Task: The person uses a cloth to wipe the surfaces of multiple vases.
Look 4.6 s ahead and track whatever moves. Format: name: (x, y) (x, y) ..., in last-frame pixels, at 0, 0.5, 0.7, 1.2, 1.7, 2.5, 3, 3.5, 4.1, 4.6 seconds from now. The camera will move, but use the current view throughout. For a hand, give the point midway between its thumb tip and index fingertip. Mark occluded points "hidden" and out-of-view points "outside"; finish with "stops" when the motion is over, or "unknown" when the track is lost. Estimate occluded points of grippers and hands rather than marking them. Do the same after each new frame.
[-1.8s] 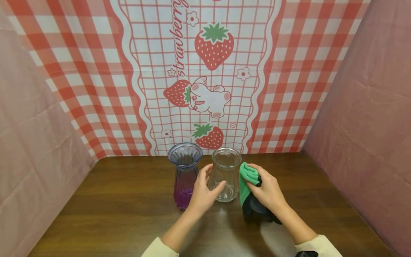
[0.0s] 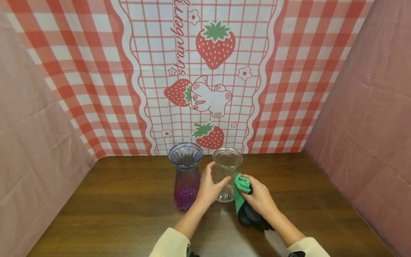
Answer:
green and black cloth: (247, 201) (248, 200) (248, 195) (246, 196) (247, 203) (246, 196) (249, 195) (249, 193) (249, 199) (249, 193)
right hand: (243, 182) (246, 181) (246, 176) (244, 177) (244, 184) (243, 177) (248, 177) (246, 173) (246, 180) (246, 173)

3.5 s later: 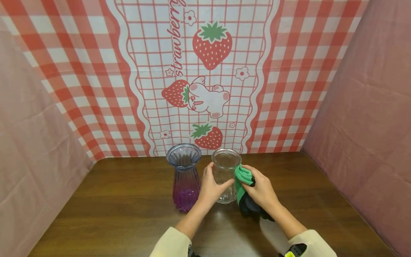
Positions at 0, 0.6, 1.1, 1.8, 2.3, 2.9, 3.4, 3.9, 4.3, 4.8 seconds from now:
green and black cloth: (247, 193) (247, 198) (247, 193) (248, 200) (249, 199) (248, 194) (249, 202) (248, 193) (248, 196) (250, 198)
right hand: (245, 173) (244, 180) (245, 173) (244, 182) (246, 181) (245, 176) (245, 184) (246, 174) (245, 178) (246, 180)

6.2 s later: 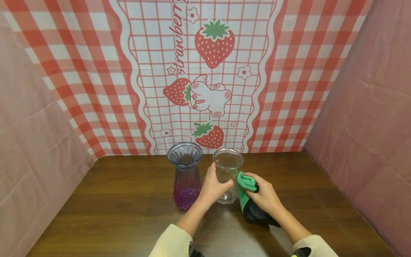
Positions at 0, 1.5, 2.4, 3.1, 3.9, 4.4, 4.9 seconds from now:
green and black cloth: (250, 199) (251, 191) (251, 197) (250, 191) (252, 201) (251, 193) (251, 196)
right hand: (247, 181) (247, 171) (247, 180) (247, 173) (247, 184) (248, 175) (247, 180)

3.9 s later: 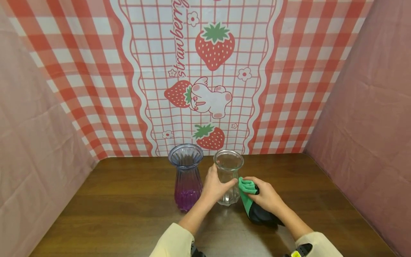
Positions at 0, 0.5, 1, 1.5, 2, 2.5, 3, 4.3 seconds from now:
green and black cloth: (252, 202) (251, 194) (252, 197) (252, 203) (251, 194) (251, 199) (253, 193) (252, 194)
right hand: (248, 185) (248, 176) (248, 181) (247, 186) (247, 176) (248, 183) (248, 175) (248, 176)

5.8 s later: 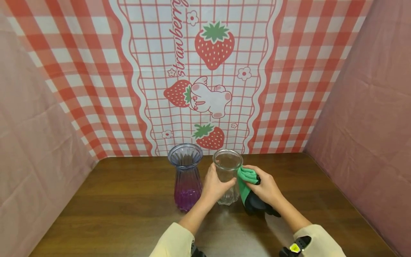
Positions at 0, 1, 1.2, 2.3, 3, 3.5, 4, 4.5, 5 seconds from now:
right hand: (247, 173) (247, 178) (247, 175) (247, 182) (247, 174) (247, 181) (248, 178) (247, 173) (247, 180)

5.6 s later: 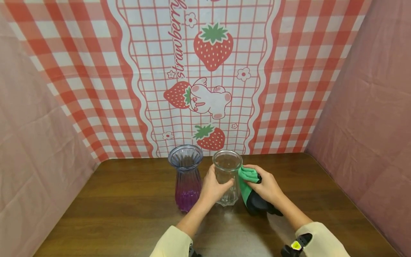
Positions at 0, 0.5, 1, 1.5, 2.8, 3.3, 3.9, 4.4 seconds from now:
right hand: (247, 173) (247, 177) (248, 182) (247, 172) (248, 172) (248, 180) stops

